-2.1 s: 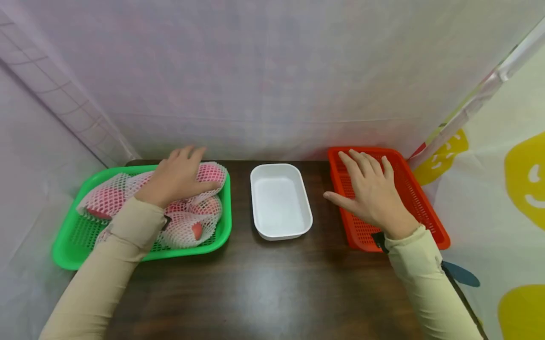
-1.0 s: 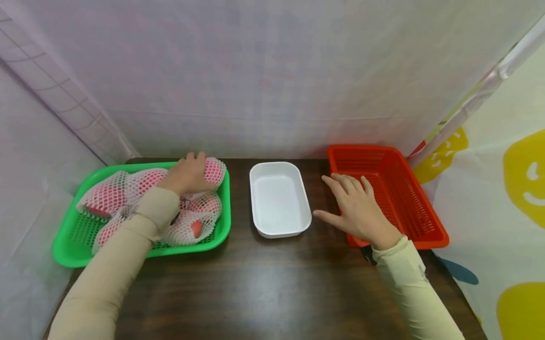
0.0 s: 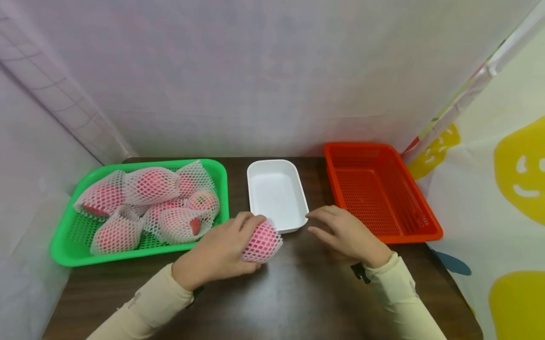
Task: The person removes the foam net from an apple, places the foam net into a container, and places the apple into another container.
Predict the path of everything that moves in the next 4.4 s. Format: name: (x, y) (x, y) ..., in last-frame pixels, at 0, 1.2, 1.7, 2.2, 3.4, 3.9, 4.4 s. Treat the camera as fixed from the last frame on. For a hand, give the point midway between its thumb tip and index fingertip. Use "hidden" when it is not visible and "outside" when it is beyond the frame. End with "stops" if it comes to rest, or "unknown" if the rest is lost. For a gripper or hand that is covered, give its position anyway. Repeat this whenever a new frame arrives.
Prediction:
deep pink apple: (260, 242) (273, 270) (286, 262) (310, 251) (314, 250) (347, 197) (352, 165)
white foam net: (262, 242) (274, 270) (279, 263) (274, 249) (275, 205) (269, 201) (269, 201)
left hand: (260, 241) (274, 269) (272, 257) (261, 242) (267, 210) (246, 268) (252, 273)
right hand: (305, 224) (280, 262) (288, 255) (312, 247) (316, 247) (347, 198) (349, 166)

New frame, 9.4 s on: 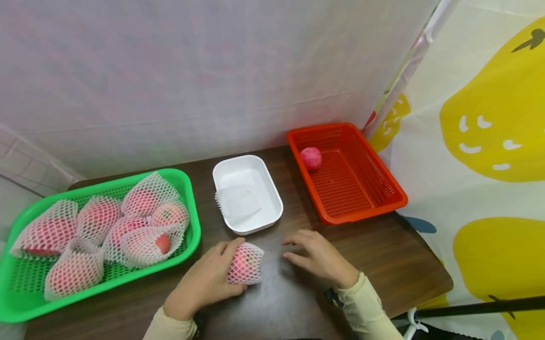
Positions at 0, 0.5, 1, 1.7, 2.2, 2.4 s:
red-pink apple: (240, 263) (249, 260) (258, 261) (277, 247) (286, 246) (287, 245)
white foam net: (244, 263) (252, 259) (260, 260) (256, 247) (245, 171) (245, 170)
left hand: (242, 261) (250, 258) (257, 259) (234, 248) (229, 174) (233, 170)
right hand: (281, 250) (265, 258) (260, 261) (277, 246) (286, 246) (288, 245)

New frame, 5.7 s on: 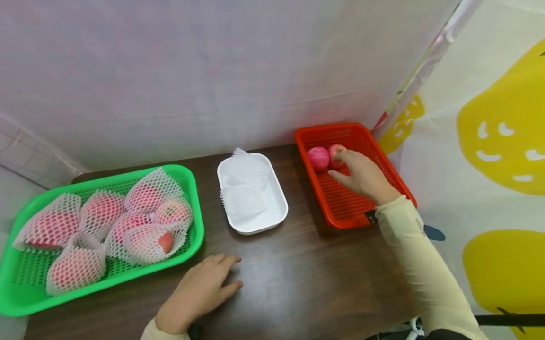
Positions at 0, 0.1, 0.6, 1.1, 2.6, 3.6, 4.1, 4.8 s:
red-yellow apple: (146, 243) (146, 243) (146, 243) (146, 243) (155, 241) (159, 238) (169, 242) (216, 264)
white foam net: (151, 243) (151, 243) (151, 243) (151, 243) (160, 241) (165, 235) (176, 240) (223, 262)
left hand: (239, 271) (241, 270) (243, 267) (215, 248) (160, 238) (160, 236) (172, 241) (215, 262)
right hand: (328, 168) (323, 182) (305, 228) (298, 234) (293, 241) (291, 240) (289, 240) (282, 239)

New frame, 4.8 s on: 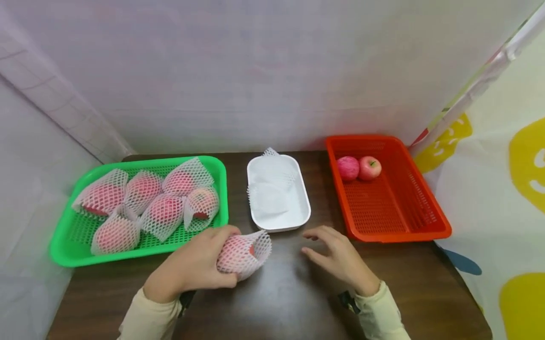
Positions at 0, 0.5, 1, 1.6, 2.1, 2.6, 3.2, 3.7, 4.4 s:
red-yellow apple: (237, 256) (246, 264) (253, 269) (264, 276) (270, 280) (278, 270) (304, 249) (309, 254) (308, 257)
white foam net: (244, 255) (253, 262) (260, 268) (270, 276) (272, 283) (273, 273) (275, 271) (273, 211) (281, 206)
left hand: (236, 253) (246, 262) (254, 267) (264, 274) (267, 278) (260, 272) (248, 270) (251, 211) (269, 215)
right hand: (301, 242) (293, 247) (281, 261) (270, 274) (268, 282) (275, 272) (306, 246) (309, 250) (308, 253)

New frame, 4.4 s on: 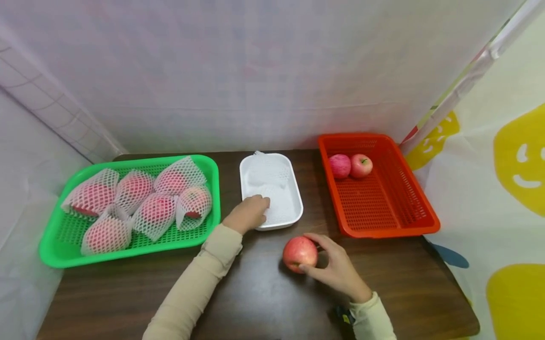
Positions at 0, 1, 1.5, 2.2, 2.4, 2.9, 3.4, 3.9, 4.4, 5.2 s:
red-yellow apple: (300, 254) (296, 252) (316, 218) (369, 176) (374, 179) stops
left hand: (262, 213) (241, 253) (237, 260) (238, 266) (238, 267) (238, 268) (239, 267) (240, 265) (239, 257) (168, 202)
right hand: (300, 250) (296, 247) (316, 215) (366, 172) (371, 174) (373, 177) (364, 170) (319, 206) (305, 229) (302, 235)

